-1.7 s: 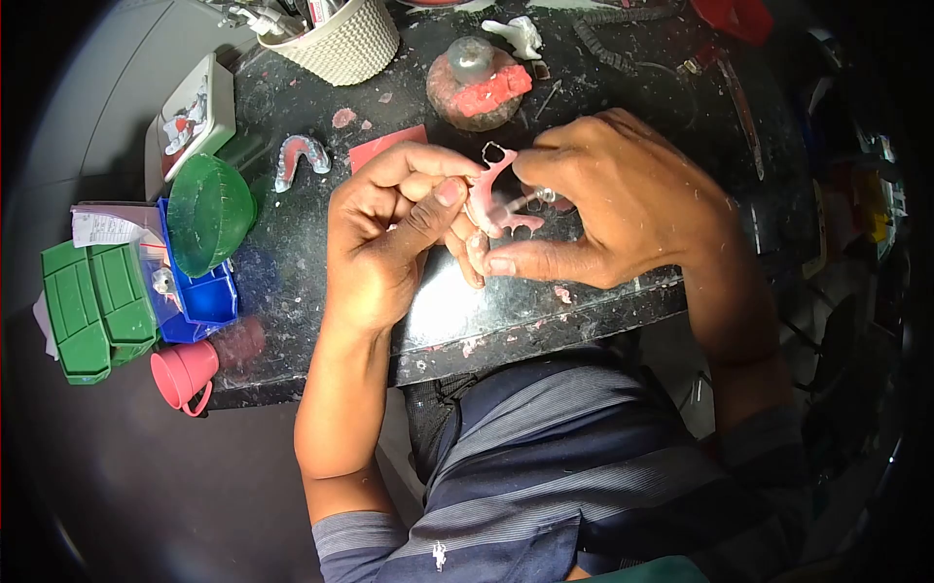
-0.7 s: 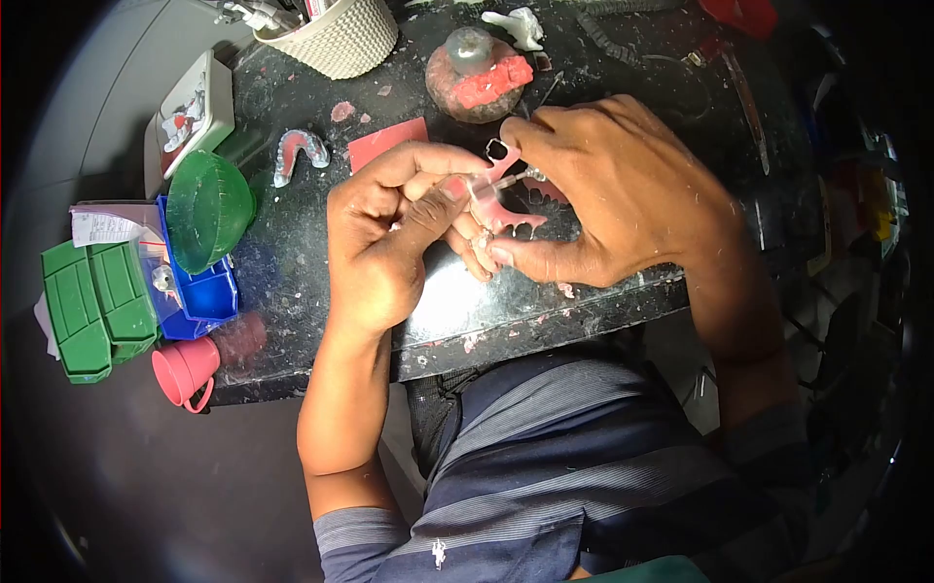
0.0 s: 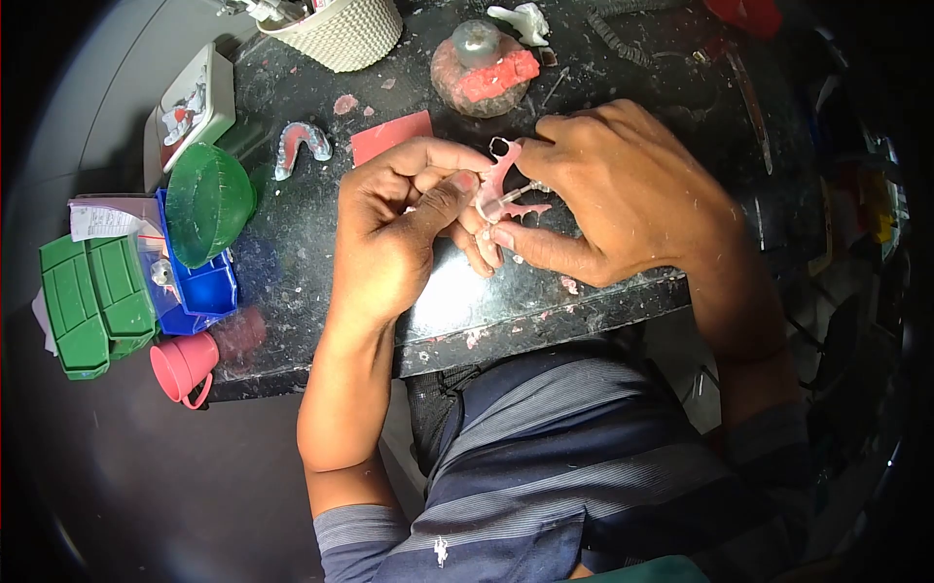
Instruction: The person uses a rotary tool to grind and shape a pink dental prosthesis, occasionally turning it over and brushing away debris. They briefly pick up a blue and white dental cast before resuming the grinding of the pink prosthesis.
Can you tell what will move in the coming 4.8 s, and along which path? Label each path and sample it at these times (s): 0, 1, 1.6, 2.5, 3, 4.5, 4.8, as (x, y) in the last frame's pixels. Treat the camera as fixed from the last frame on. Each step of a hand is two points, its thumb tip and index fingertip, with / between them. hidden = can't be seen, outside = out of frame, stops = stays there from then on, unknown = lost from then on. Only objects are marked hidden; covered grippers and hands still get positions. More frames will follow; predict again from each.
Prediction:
pink partial denture with wire clasps: (490, 187) (503, 170) (472, 147) (492, 148) (483, 144) (477, 207) (477, 204)
rotary tool handpiece with polishing tip: (537, 185) (601, 153) (559, 141) (566, 125) (567, 123) (553, 174) (555, 186)
left hand: (467, 182)/(493, 170) (486, 172)/(484, 147) (481, 205)/(465, 164) (470, 185)/(471, 154) (468, 182)/(460, 163) (454, 189)/(475, 212) (442, 181)/(475, 203)
right hand: (525, 242)/(543, 174) (533, 157)/(535, 155) (496, 219)/(544, 148) (500, 198)/(555, 137) (494, 202)/(559, 146) (506, 255)/(563, 176) (508, 250)/(569, 188)

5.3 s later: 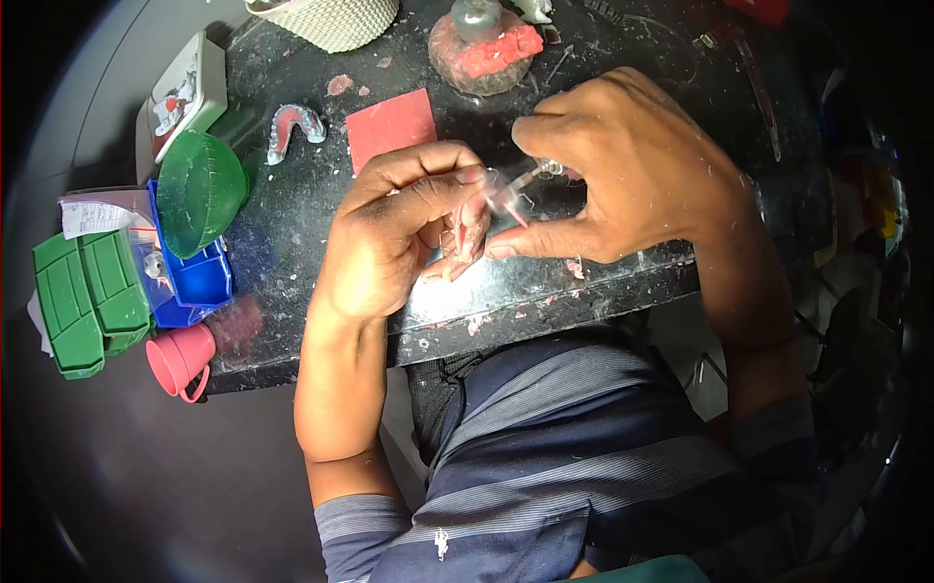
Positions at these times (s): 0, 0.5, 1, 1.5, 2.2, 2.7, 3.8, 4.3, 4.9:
pink partial denture with wire clasps: (485, 189) (490, 196) (477, 190) (475, 181) (479, 188) (486, 208) (481, 199) (453, 144) (485, 153)
rotary tool handpiece with polishing tip: (552, 168) (551, 175) (556, 171) (562, 174) (563, 175) (562, 186) (554, 181) (594, 143) (616, 118)
left hand: (460, 166)/(482, 197) (463, 178)/(482, 199) (439, 175)/(477, 162) (439, 158)/(476, 169) (446, 168)/(481, 167) (464, 180)/(483, 204) (459, 168)/(482, 187) (408, 125)/(458, 156) (447, 151)/(488, 152)
right hand: (513, 244)/(571, 164) (518, 247)/(580, 171) (518, 231)/(581, 163) (522, 226)/(581, 168) (528, 231)/(579, 164) (533, 257)/(578, 173) (524, 233)/(552, 161) (510, 193)/(532, 143) (524, 162)/(533, 141)

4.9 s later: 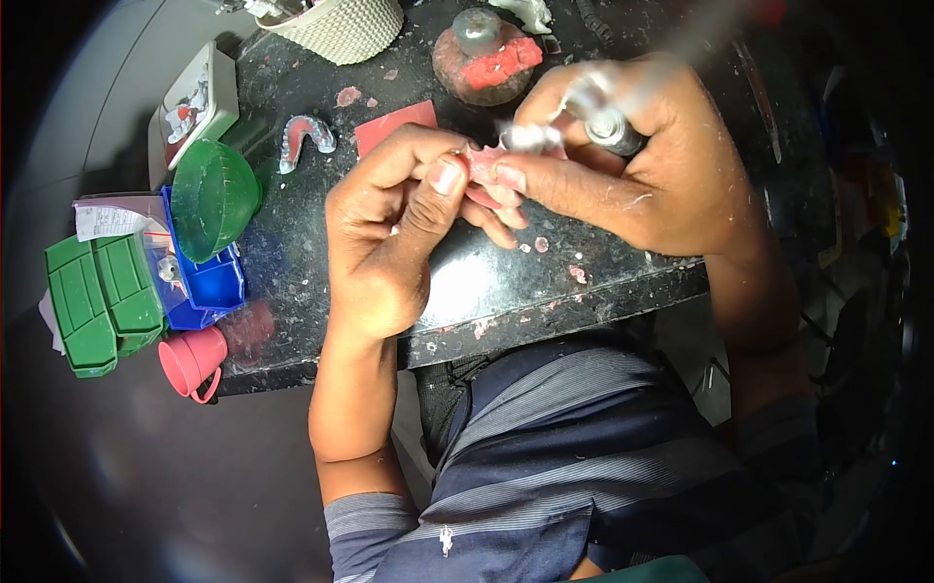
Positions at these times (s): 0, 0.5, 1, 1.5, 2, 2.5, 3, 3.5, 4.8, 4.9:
pink partial denture with wire clasps: (486, 165) (467, 133) (475, 137) (480, 130) (481, 138) (482, 142) (485, 144) (474, 133) (479, 160) (483, 160)
rotary tool handpiece with polishing tip: (609, 128) (606, 101) (555, 133) (556, 135) (552, 130) (551, 129) (553, 130) (545, 139) (565, 166) (550, 153)
left hand: (450, 163)/(489, 163) (464, 167)/(479, 135) (464, 177)/(472, 150) (471, 172)/(481, 144) (475, 169)/(489, 143) (470, 170)/(491, 150) (470, 168)/(491, 147) (470, 160)/(484, 140) (462, 171)/(485, 169) (464, 171)/(485, 164)
right hand: (522, 173)/(530, 153) (526, 119)/(516, 98) (501, 210)/(498, 103) (514, 207)/(523, 128) (505, 207)/(521, 129) (507, 219)/(519, 142) (509, 217)/(528, 141) (496, 217)/(536, 148) (533, 242)/(574, 169) (519, 240)/(571, 167)

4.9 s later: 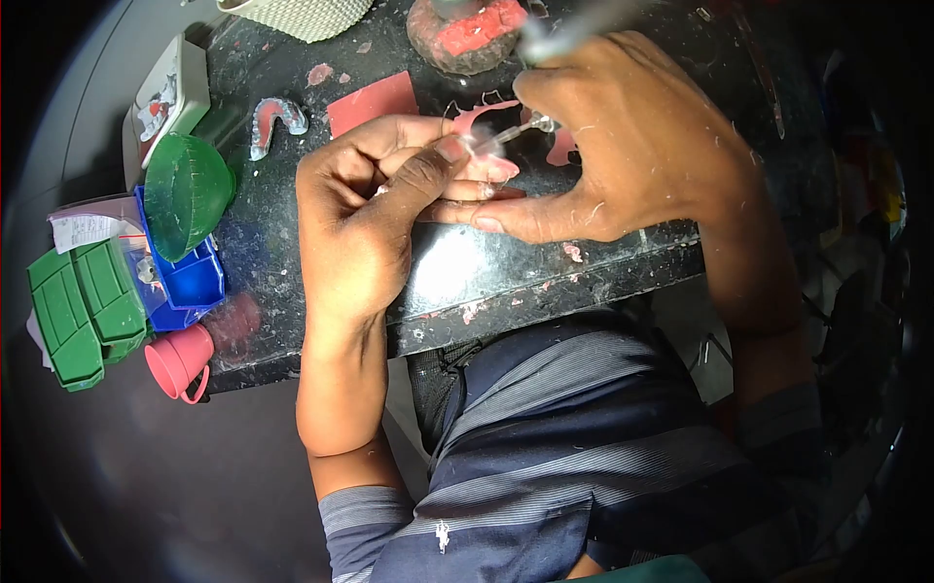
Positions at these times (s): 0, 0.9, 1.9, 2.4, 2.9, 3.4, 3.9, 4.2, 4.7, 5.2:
pink partial denture with wire clasps: (464, 131) (464, 154) (465, 134) (461, 129) (460, 129) (453, 127) (464, 163) (465, 164) (452, 134) (449, 125)
rotary tool handpiece with polishing tip: (540, 121) (551, 154) (544, 135) (548, 131) (553, 151) (553, 144) (525, 145) (523, 159) (542, 145) (538, 141)
left hand: (441, 143)/(467, 136) (435, 151)/(459, 154) (453, 141)/(472, 135) (444, 136)/(466, 122) (444, 138)/(465, 123) (424, 140)/(458, 129) (443, 154)/(458, 160) (452, 150)/(464, 159) (439, 136)/(455, 129) (428, 130)/(448, 112)
right hand: (507, 218)/(563, 137) (510, 229)/(571, 136) (503, 222)/(579, 148) (510, 208)/(566, 133) (518, 219)/(557, 138) (519, 224)/(587, 159) (493, 224)/(558, 130) (486, 232)/(562, 145) (499, 207)/(546, 115) (503, 202)/(537, 123)

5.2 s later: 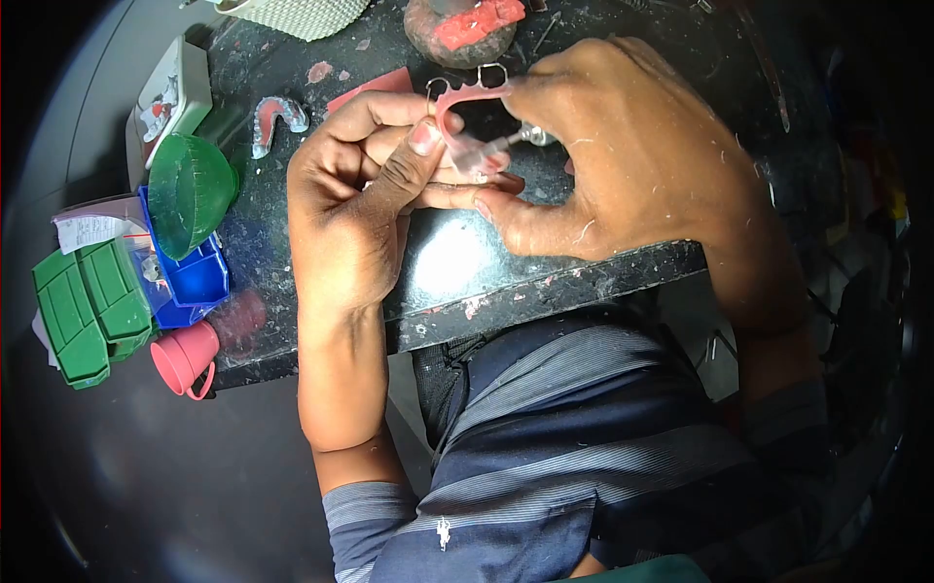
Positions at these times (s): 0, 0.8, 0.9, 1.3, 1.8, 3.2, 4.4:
pink partial denture with wire clasps: (445, 120) (436, 115) (425, 107) (437, 99) (395, 92) (482, 156) (504, 154)
rotary tool handpiece with polishing tip: (536, 134) (551, 153) (556, 132) (560, 86) (581, 69) (570, 107) (570, 109)
left hand: (424, 124)/(444, 106) (421, 124)/(444, 108) (409, 121)/(428, 102) (413, 119)/(427, 90) (379, 113)/(399, 85) (441, 144)/(482, 156) (460, 164)/(491, 165)
right hand: (501, 196)/(535, 115) (525, 254)/(568, 167) (511, 206)/(566, 139) (469, 156)/(539, 117) (495, 150)/(493, 90) (505, 219)/(559, 144) (506, 226)/(563, 148)

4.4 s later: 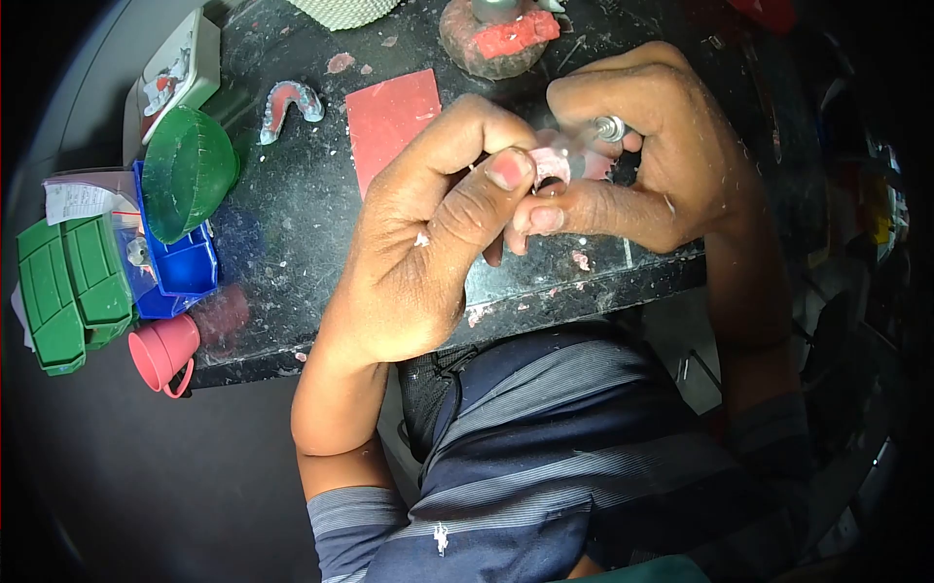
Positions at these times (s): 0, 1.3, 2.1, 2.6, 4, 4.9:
pink partial denture with wire clasps: (549, 163) (557, 176) (562, 183) (562, 181) (552, 155) (531, 134)
rotary tool handpiece with polishing tip: (610, 130) (609, 134) (612, 140) (620, 145) (609, 123) (634, 118)
left hand: (516, 166)/(534, 172) (529, 177)/(543, 191) (532, 181)/(544, 193) (525, 181)/(537, 202) (511, 154)/(536, 173) (505, 140)/(518, 155)
right hand: (541, 233)/(597, 164) (547, 238)/(598, 169) (554, 236)/(604, 175) (558, 237)/(608, 175) (539, 214)/(587, 160) (556, 197)/(627, 161)

